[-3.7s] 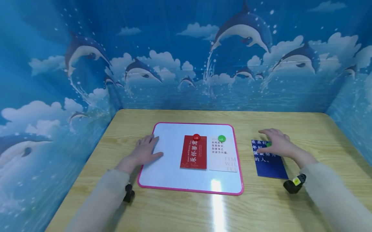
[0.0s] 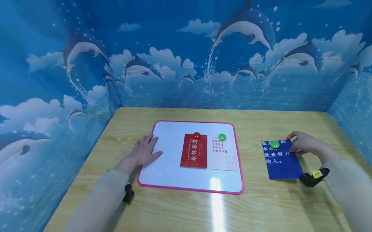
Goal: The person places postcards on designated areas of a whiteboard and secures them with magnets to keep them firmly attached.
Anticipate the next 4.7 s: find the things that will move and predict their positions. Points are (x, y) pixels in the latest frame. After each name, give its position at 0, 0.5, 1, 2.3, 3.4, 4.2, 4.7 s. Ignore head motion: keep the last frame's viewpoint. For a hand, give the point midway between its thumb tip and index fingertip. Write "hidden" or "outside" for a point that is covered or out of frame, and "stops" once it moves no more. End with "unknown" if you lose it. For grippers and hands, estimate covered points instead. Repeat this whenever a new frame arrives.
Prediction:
blue postcard with white text: hidden hidden hidden (238, 144) (176, 148) (171, 149) (167, 150)

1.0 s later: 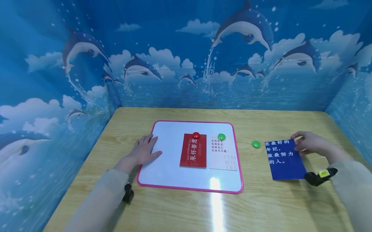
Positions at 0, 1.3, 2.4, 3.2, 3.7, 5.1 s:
blue postcard with white text: hidden (237, 144) (176, 148) (170, 149) (166, 150) (170, 148)

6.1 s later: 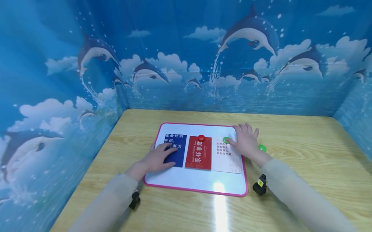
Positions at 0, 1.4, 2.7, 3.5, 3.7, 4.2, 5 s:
green round magnet: (262, 148) (262, 148) (249, 139) (219, 129) (209, 126) (188, 125) (178, 134)
right hand: (230, 133) (263, 149) (250, 141) (220, 130) (210, 128) (189, 127) (178, 134)

